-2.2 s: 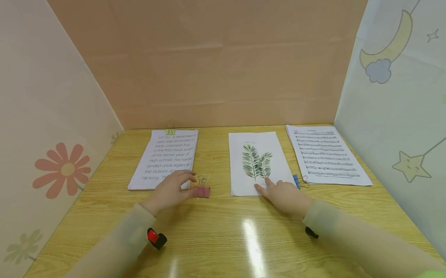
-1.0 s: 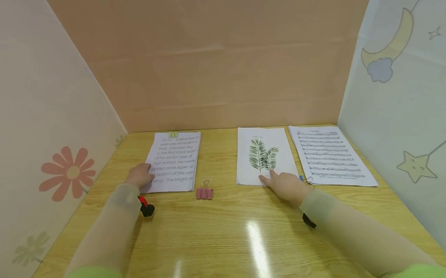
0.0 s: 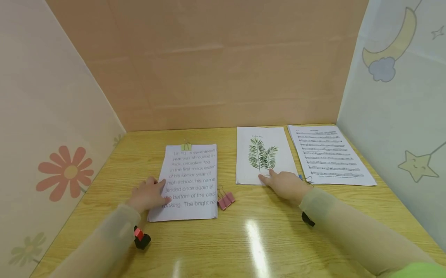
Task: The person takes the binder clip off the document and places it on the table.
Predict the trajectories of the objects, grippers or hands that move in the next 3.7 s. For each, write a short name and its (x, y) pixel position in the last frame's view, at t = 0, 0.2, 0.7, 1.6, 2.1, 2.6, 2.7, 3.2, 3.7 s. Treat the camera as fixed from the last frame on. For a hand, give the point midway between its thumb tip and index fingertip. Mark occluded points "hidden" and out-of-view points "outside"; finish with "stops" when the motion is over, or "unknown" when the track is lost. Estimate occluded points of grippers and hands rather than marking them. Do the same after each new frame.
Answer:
printed text document: (187, 181) (189, 185) (190, 189) (190, 191) (189, 191) (183, 188) (181, 188) (178, 191) (208, 192)
yellow binder clip: (186, 146) (187, 149) (188, 152) (188, 153) (186, 153) (176, 145) (173, 144) (166, 141) (192, 140)
left hand: (169, 193) (170, 197) (171, 193) (175, 156) (171, 154) (160, 147) (157, 146) (149, 147) (175, 145)

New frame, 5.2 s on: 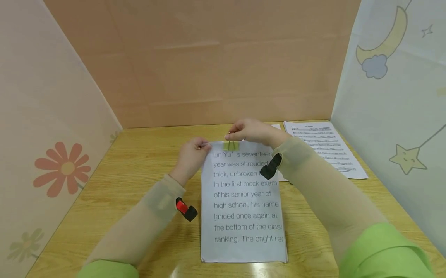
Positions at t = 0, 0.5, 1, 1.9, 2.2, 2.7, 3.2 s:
right hand: (228, 137) (228, 139) (228, 139) (228, 136) (228, 135) (229, 133) (234, 128)

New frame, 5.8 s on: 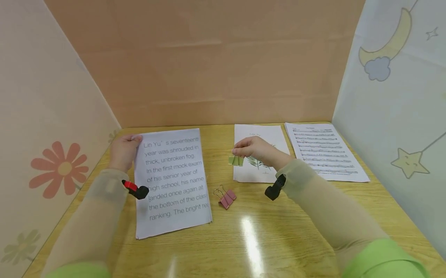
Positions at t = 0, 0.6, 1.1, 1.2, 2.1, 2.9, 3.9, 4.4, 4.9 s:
printed text document: (171, 181) (169, 178) (170, 177) (170, 177) (171, 176) (169, 176) (171, 179) (170, 172) (168, 165)
yellow binder clip: (236, 160) (227, 169) (219, 177) (218, 177) stops
left hand: (141, 136) (139, 136) (143, 135) (143, 135) (143, 136) (143, 137) (143, 143) (177, 195) (174, 204)
right hand: (235, 151) (224, 162) (217, 170) (216, 171) (215, 171) (193, 201) (195, 215) (193, 211) (191, 216)

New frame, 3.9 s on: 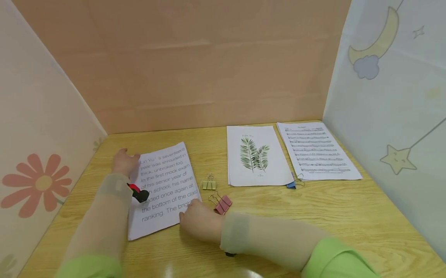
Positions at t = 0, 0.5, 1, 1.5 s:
printed text document: (164, 188) (162, 182) (160, 175) (158, 170)
left hand: (132, 151) (171, 206) (167, 214) (161, 209)
right hand: (191, 225) (188, 221) (186, 227) (227, 216)

